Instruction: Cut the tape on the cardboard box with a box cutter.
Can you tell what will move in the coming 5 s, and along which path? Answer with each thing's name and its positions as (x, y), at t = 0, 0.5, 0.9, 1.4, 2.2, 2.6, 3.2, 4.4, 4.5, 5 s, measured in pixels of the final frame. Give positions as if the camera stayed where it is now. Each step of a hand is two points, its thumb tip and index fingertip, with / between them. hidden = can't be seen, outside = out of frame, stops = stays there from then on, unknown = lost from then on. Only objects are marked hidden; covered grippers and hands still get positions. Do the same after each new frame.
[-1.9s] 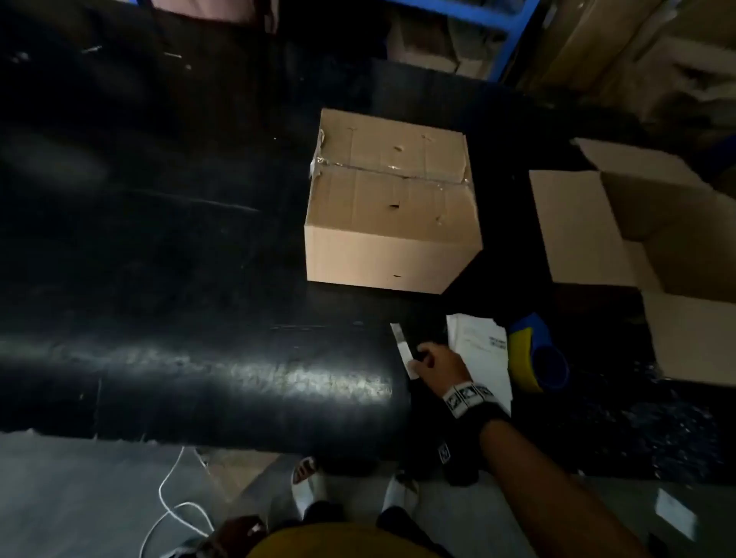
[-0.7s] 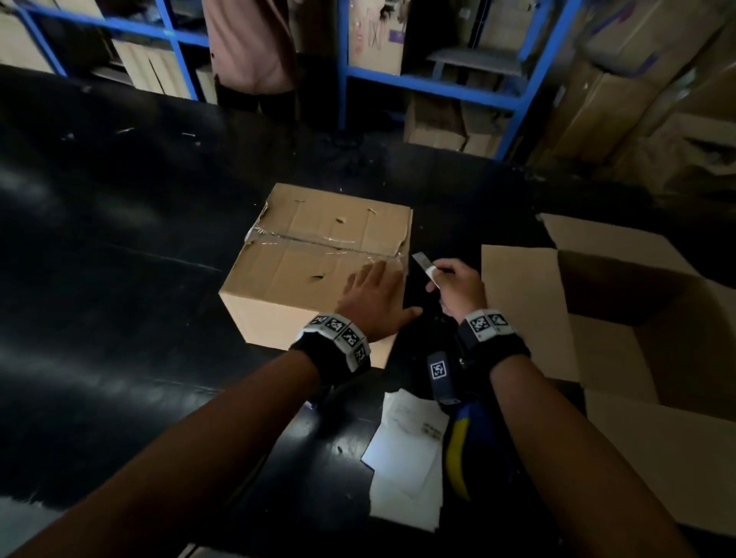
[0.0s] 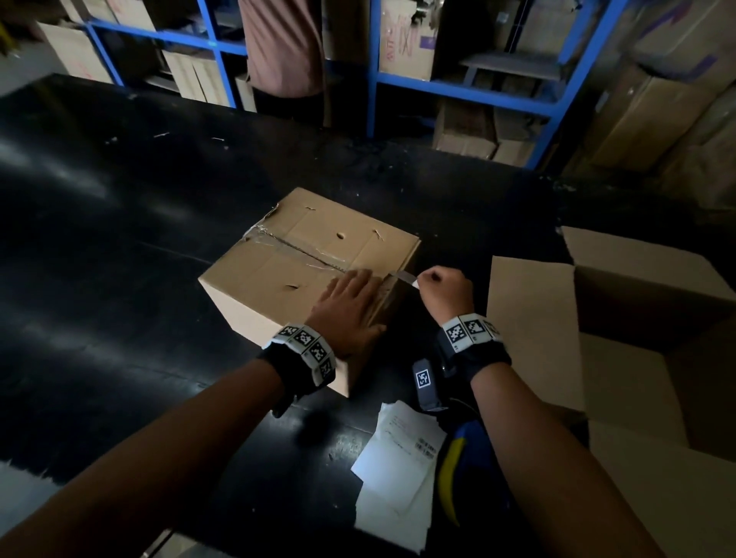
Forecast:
box cutter blade with white grip: (412, 280) (398, 283) (388, 289) (381, 296) (358, 319) (389, 290) (372, 258) (387, 286) (389, 288) (395, 348)
taped cardboard box with punctured flaps: (311, 280) (302, 281) (302, 282) (302, 282) (302, 282) (304, 284) (322, 285) (354, 300) (367, 291) (384, 289)
left hand: (388, 324)/(378, 278) (351, 328)/(358, 285) (352, 310)/(353, 282) (348, 309)/(352, 284) (346, 308)/(351, 283) (304, 323)/(310, 276) (336, 327)/(323, 293) (311, 331)/(334, 292) (339, 326)/(350, 288) (355, 323)/(367, 297)
right hand: (426, 274)/(417, 280) (410, 277)/(403, 287) (396, 285)/(391, 295) (387, 296)/(383, 307) (359, 317)/(357, 330) (398, 288)/(393, 304) (376, 263)/(374, 282) (395, 288)/(386, 307) (396, 292)/(385, 310) (403, 357)/(394, 371)

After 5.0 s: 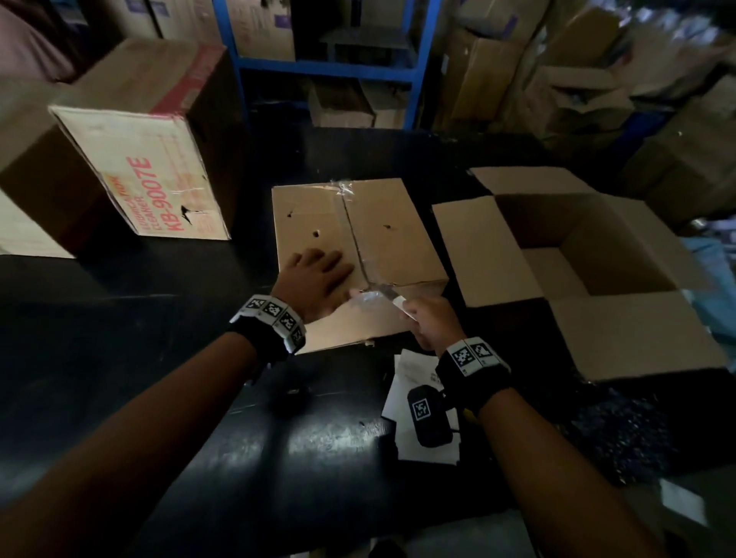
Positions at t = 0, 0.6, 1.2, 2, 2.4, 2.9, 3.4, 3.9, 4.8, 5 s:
box cutter blade with white grip: (398, 300) (408, 302) (387, 297) (370, 300) (364, 298) (374, 288) (353, 229) (339, 213) (342, 235) (350, 260)
taped cardboard box with punctured flaps: (354, 260) (350, 261) (350, 260) (347, 259) (347, 259) (350, 263) (333, 294) (341, 291) stops
left hand: (356, 292)/(349, 268) (350, 287)/(349, 270) (346, 288)/(350, 270) (343, 288)/(349, 272) (344, 288)/(349, 273) (336, 276)/(341, 257) (325, 287)/(332, 282) (325, 240)/(324, 213) stops
right hand: (406, 306)/(406, 318) (417, 307)/(409, 312) (391, 301)/(387, 311) (370, 305)/(361, 316) (357, 300)/(352, 312) (380, 285)/(377, 303) (355, 231)/(358, 248) (342, 215)/(345, 227) (339, 236)/(348, 234) (347, 249)/(356, 245)

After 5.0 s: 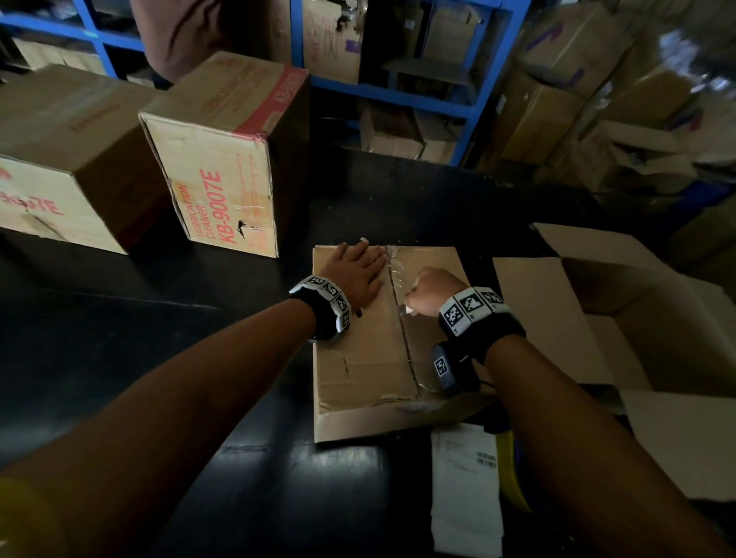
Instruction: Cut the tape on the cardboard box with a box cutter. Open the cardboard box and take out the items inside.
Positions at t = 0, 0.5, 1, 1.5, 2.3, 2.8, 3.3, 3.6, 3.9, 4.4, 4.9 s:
box cutter blade with white grip: (408, 309) (416, 341) (426, 371) (439, 390) (380, 456) stops
taped cardboard box with punctured flaps: (396, 341) (393, 346) (395, 349) (402, 353) (404, 356) (393, 355) (385, 341) (378, 328) (394, 333) (389, 319) (400, 332)
left hand: (382, 278)/(385, 252) (395, 353)/(398, 324) (395, 352)/(397, 323) (389, 355)/(383, 337) (386, 376)/(378, 346) (381, 370)/(382, 355) (361, 395)/(355, 357) (304, 320)/(304, 311) (326, 301)/(321, 275) (326, 281)/(327, 251) (363, 254)/(375, 264)
right hand: (409, 300)/(418, 295) (420, 335)/(430, 336) (435, 378)/(448, 399) (455, 404)/(477, 434) (406, 469)/(399, 481) (420, 378)/(410, 391) (422, 338)/(425, 308) (388, 346)/(403, 325) (387, 342)/(419, 349) (403, 320)/(414, 294) (444, 283)/(430, 274)

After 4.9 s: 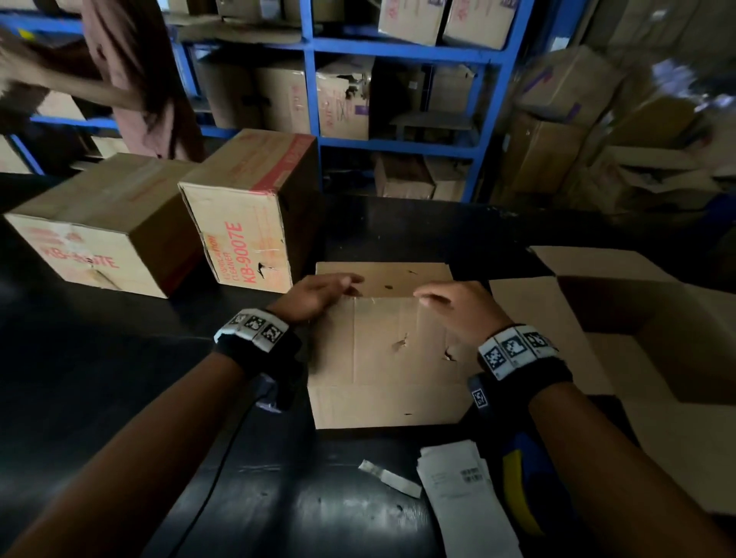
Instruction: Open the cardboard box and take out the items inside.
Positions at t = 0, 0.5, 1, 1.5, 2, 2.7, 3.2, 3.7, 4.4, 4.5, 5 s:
taped cardboard box with punctured flaps: (389, 345) (389, 362) (398, 367) (393, 373) (394, 366) (392, 357) (382, 354) (390, 350) (400, 357) (401, 357) (395, 347)
left hand: (351, 278)/(363, 286) (353, 397)/(369, 386) (355, 455)/(365, 382) (367, 371)/(362, 359) (380, 367)/(384, 350) (368, 318)/(367, 301) (306, 341)/(293, 320) (343, 388)/(335, 332) (342, 383)/(321, 323) (343, 376)/(325, 320) (396, 281)/(382, 256)
right hand: (424, 299)/(413, 293) (436, 389)/(429, 381) (443, 406)/(425, 371) (434, 330)/(418, 299) (455, 240)/(448, 232) (420, 308)/(413, 277) (388, 351)/(400, 349) (492, 305)/(469, 298) (476, 352)/(488, 327) (470, 343)/(482, 330) (400, 300)/(407, 296)

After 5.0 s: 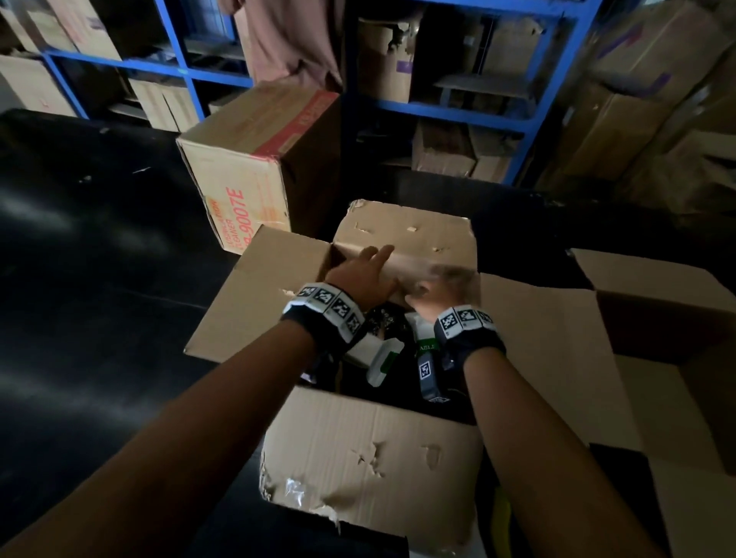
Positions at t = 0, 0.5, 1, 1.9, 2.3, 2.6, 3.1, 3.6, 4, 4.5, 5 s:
pair of green and white packets: (370, 352) (370, 345) (374, 332) (366, 309) (376, 287) (390, 297) (457, 334) (701, 349) (712, 353) (619, 366) (669, 390)
green and white packet: (425, 336) (423, 324) (426, 327) (426, 320) (466, 287) (501, 308) (533, 298) (703, 334) (725, 362) (662, 369) (696, 386)
left hand: (400, 278)/(389, 245) (380, 344)/(367, 325) (391, 329)/(372, 311) (384, 314)/(372, 294) (403, 291)/(390, 255) (410, 302)/(392, 272) (452, 327)/(427, 284) (659, 339)/(627, 294) (696, 353)/(666, 323) (608, 370)/(591, 341) (692, 307)/(666, 297)
right hand: (404, 297)/(414, 292) (416, 331)/(434, 305) (413, 335)/(433, 317) (407, 320)/(428, 306) (456, 287)/(472, 267) (484, 298)/(493, 275) (515, 314)/(497, 285) (691, 332)/(688, 302) (721, 346)/(717, 344) (663, 367)/(663, 348) outside/(728, 328)

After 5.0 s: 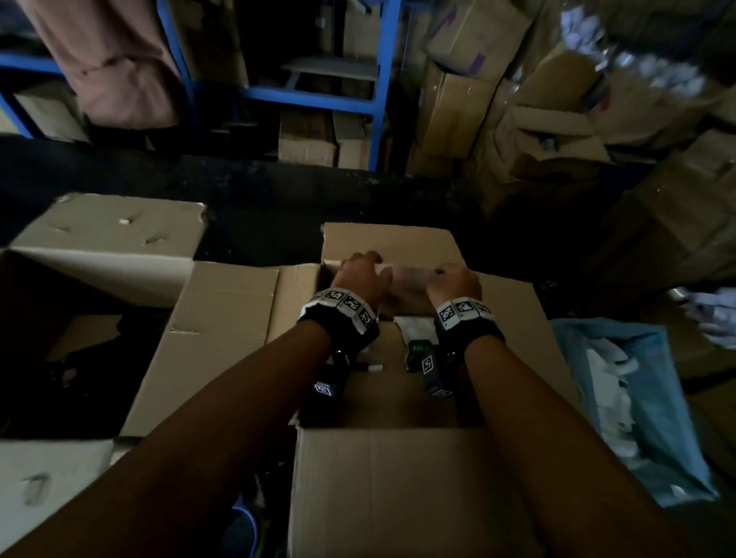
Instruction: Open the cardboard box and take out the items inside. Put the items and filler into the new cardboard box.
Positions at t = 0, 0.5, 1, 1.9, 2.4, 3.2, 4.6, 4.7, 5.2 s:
plain open cardboard box: (397, 368) (393, 365) (405, 357) (450, 368) (448, 409) stops
left hand: (389, 268)/(380, 262) (349, 311)/(334, 281) (349, 342)/(334, 299) (394, 376)/(387, 359) outside/(352, 528) outside/(378, 518) outside outside outside
right hand: (435, 274)/(431, 284) (443, 303)/(444, 311) (505, 360)/(496, 330) (525, 355)/(512, 332) outside/(486, 514) outside/(429, 523) outside outside outside

